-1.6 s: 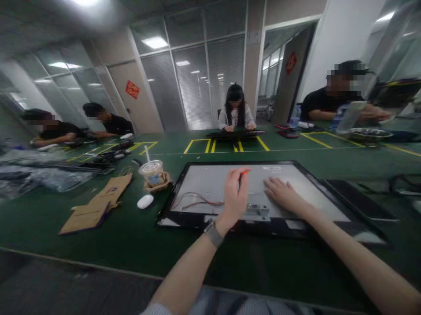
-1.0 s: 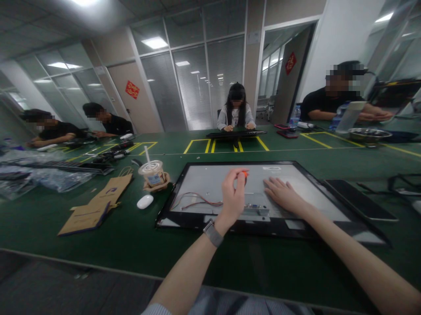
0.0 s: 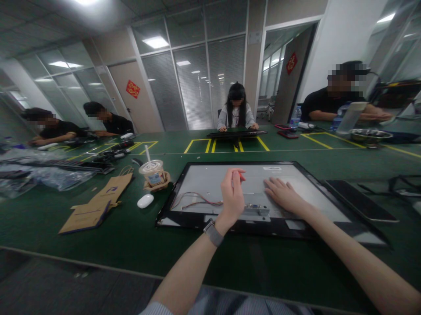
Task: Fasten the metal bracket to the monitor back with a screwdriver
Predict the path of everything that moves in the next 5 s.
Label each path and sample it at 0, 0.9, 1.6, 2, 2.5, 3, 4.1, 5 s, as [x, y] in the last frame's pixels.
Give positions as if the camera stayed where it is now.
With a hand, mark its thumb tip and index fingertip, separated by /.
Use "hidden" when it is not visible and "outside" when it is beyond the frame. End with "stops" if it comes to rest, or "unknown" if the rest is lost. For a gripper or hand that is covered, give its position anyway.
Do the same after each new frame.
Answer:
left hand: [236, 171]/[245, 175] [244, 173]/[248, 176] [246, 175]/[251, 178] [249, 177]/[254, 179] [251, 177]/[255, 181] [246, 174]/[252, 179] [244, 174]/[251, 178] [240, 172]/[249, 170]

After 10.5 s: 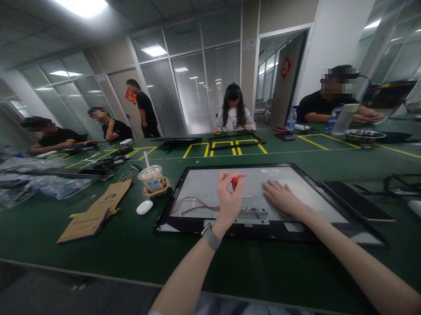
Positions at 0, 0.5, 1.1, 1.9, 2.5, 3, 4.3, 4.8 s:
left hand: [240, 178]/[245, 178] [234, 177]/[243, 177] [231, 176]/[236, 171] [235, 175]/[240, 176] [233, 174]/[238, 175] [239, 177]/[243, 175] [239, 177]/[239, 170] [231, 177]/[242, 175]

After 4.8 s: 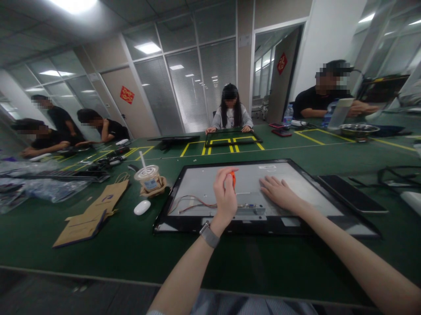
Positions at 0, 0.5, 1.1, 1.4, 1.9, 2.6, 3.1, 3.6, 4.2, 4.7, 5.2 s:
left hand: [228, 174]/[239, 172] [233, 175]/[240, 174] [236, 175]/[242, 175] [233, 174]/[241, 171] [239, 176]/[242, 175] [234, 174]/[237, 172] [227, 174]/[236, 171] [237, 175]/[240, 173] [234, 175]/[241, 170] [232, 174]/[241, 172] [236, 174]/[242, 170]

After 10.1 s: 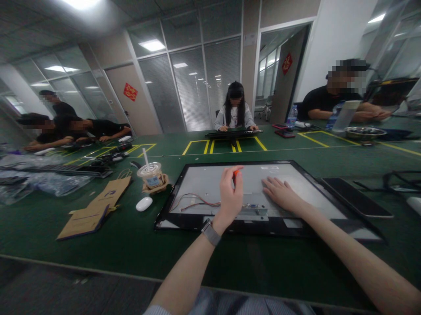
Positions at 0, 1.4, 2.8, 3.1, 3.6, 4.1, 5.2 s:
orange and black screwdriver: [235, 179] [244, 183] [246, 183] [246, 184] [247, 184] [251, 185] [235, 179]
left hand: [239, 173]/[244, 169] [250, 179]/[255, 173] [251, 180]/[257, 174] [252, 181]/[258, 174] [253, 182]/[258, 175] [257, 184]/[263, 176] [232, 172]/[242, 173]

